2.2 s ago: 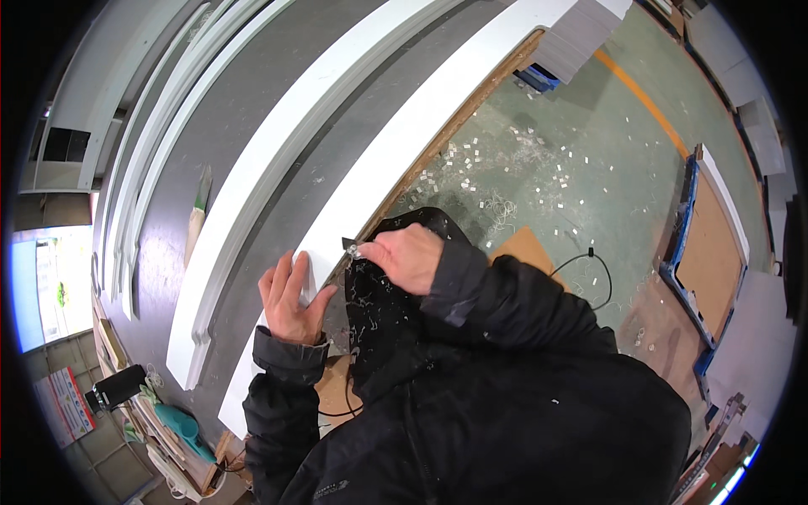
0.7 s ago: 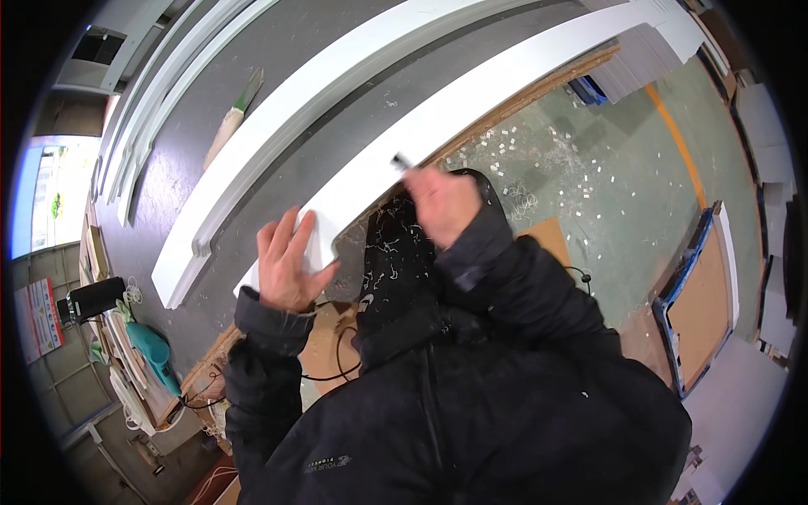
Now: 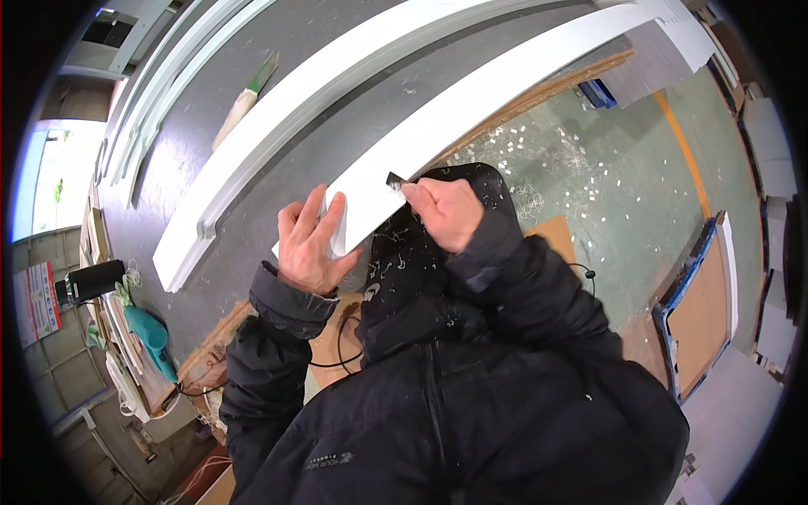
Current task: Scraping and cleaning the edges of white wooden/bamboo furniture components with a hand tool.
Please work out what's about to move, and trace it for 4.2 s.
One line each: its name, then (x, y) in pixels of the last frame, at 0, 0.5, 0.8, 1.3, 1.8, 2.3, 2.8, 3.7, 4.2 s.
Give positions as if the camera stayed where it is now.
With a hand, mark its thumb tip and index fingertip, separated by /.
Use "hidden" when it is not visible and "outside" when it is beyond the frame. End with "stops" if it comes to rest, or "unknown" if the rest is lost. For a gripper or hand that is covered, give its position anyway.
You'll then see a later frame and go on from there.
small metal scraper blade: (395, 182) (405, 180) (418, 206) (427, 219) (444, 170) (393, 217) (360, 254) (413, 196) (466, 112)
long white notched board: (473, 98) (478, 93) (485, 89) (493, 79) (504, 79) (499, 79) (484, 88) (508, 72) (477, 82)
left hand: (346, 252)/(341, 192) (349, 246)/(344, 189) (351, 243)/(345, 187) (360, 231)/(354, 177) (371, 230)/(365, 167) (342, 247)/(338, 193) (326, 246)/(323, 203) (322, 253)/(315, 206) (325, 250)/(312, 217)
right hand: (405, 193)/(422, 207) (417, 184)/(439, 194) (426, 191)/(449, 193) (430, 200)/(454, 209) (442, 181)/(446, 200) (404, 213)/(415, 222) (370, 258)/(374, 262) (438, 197)/(444, 197) (480, 125)/(498, 140)

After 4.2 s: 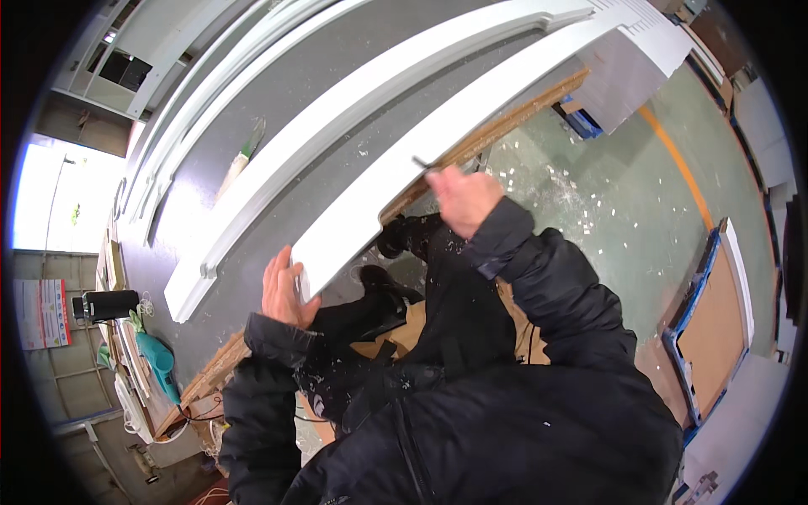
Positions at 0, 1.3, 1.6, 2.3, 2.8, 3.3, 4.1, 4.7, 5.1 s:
small metal scraper blade: (422, 165) (532, 95) (569, 77) (576, 74) (455, 83) (473, 93) (502, 111) (485, 102) (507, 109)
long white notched board: (436, 135) (402, 170) (404, 171) (380, 158) (400, 72) (380, 112) (358, 75) stops
long white notched board: (208, 114) (208, 114) (208, 114) (208, 114) (208, 114) (208, 114) (241, 85) (247, 76) (295, 114)
left hand: (310, 295)/(295, 266) (280, 306)/(258, 292) (281, 312)/(254, 298) (270, 284)/(241, 248) (289, 177)/(280, 148) (315, 157)/(310, 124) (260, 111)/(230, 95) (230, 113)/(207, 94) (230, 256)/(202, 226)
right hand: (433, 175)/(454, 188) (521, 116)/(530, 127) (574, 85)/(577, 96) (540, 73)/(537, 78) (447, 94)/(457, 94) (469, 94)/(481, 97) (485, 107)/(493, 112) (470, 100)/(482, 102) (485, 98)/(484, 106)

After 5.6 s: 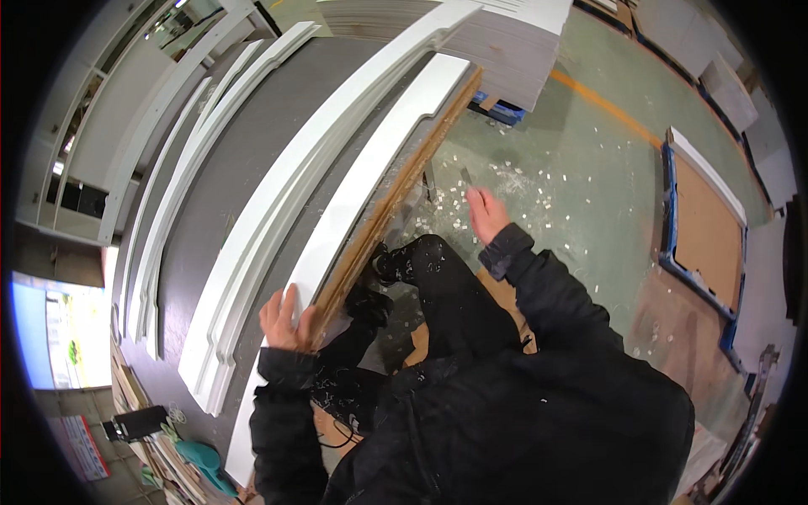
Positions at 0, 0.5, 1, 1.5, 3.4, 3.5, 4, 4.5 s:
small metal scraper blade: (466, 178) (437, 126) (462, 89) (482, 74) (443, 142) (423, 151) (452, 156) (426, 146)
long white notched board: (336, 221) (348, 218) (351, 214) (353, 213) (342, 235) stops
right hand: (467, 195)/(467, 199) (452, 132)/(456, 137) (472, 98)/(475, 103) (487, 81)/(492, 89) (437, 163)/(445, 159) (430, 170)/(435, 163) (438, 167)/(443, 157) (441, 164)/(438, 149)

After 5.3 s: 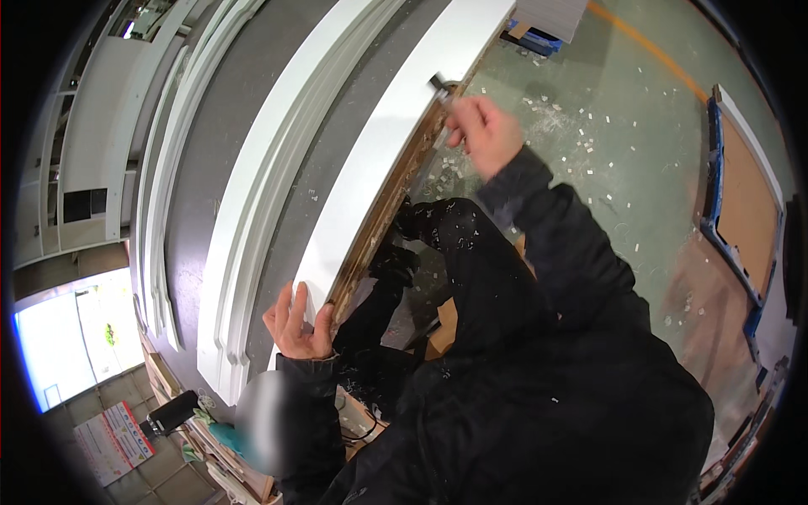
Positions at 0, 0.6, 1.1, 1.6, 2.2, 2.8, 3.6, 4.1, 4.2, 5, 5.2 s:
small metal scraper blade: (439, 87) (437, 85) (425, 102) (412, 97) (400, 149) (365, 224) (389, 176) (380, 203) (377, 212) (369, 308) (389, 192)
long white notched board: (340, 217) (344, 217) (347, 219) (348, 212) (354, 202) (369, 184) (366, 194) (364, 193) (363, 194) (371, 174) (371, 170)
left hand: (327, 309)/(304, 286) (329, 320)/(303, 297) (324, 338)/(291, 317) (324, 344)/(292, 325) (334, 344)/(302, 322) (344, 332)/(309, 305) (354, 355)/(312, 324) (347, 357)/(308, 327) (344, 358)/(308, 329) (341, 346)/(310, 314) (340, 347)/(309, 314)
right hand: (445, 119)/(440, 126) (440, 113)/(445, 123) (423, 131)/(431, 138) (416, 116)/(435, 128) (405, 170)/(418, 179) (374, 233)/(394, 230) (390, 213)/(406, 218) (384, 237)/(398, 237) (382, 241)/(394, 240) (377, 295)/(392, 289) (389, 218)/(400, 231)

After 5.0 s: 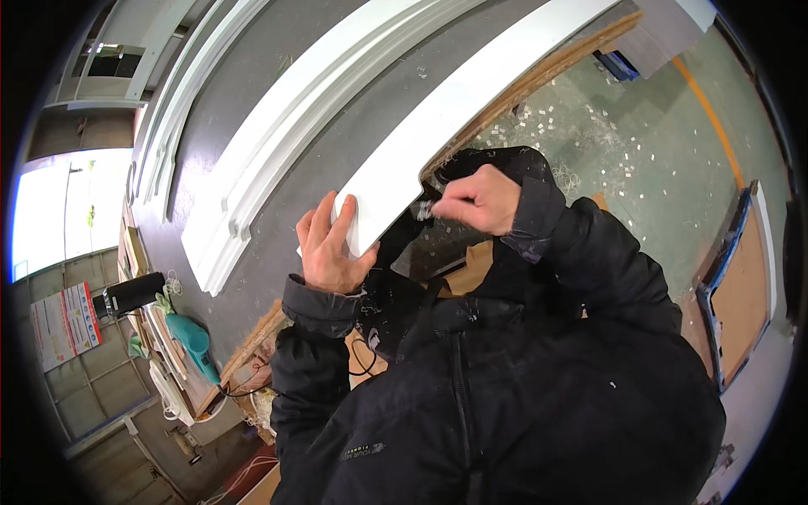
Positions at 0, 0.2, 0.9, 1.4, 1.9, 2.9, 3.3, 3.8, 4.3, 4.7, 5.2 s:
small metal scraper blade: (424, 208) (484, 106) (421, 183) (430, 152) (583, 24) (455, 160) (466, 139) (457, 162) (395, 236) (362, 300) (520, 104)
long white notched board: (473, 83) (474, 80) (473, 81) (485, 71) (487, 74) (487, 70) (497, 58) (488, 64) (463, 81) (465, 81) (502, 57)
left hand: (366, 248)/(350, 197) (364, 248)/(348, 198) (366, 245)/(351, 196) (363, 245)/(348, 198) (356, 255)/(343, 203) (387, 224)/(373, 172) (398, 213)/(383, 158) (372, 252)/(361, 211) (345, 236)/(350, 204) (354, 235)/(352, 205) (345, 252)/(340, 210)
right hand: (442, 195)/(453, 199) (478, 127)/(476, 147) (434, 177)/(453, 179) (449, 184)/(457, 180) (585, 38)/(593, 53) (470, 157)/(487, 164) (473, 164)/(490, 171) (460, 181)/(466, 194) (407, 249)/(415, 251) (386, 293)/(386, 289) (504, 139)/(508, 142)

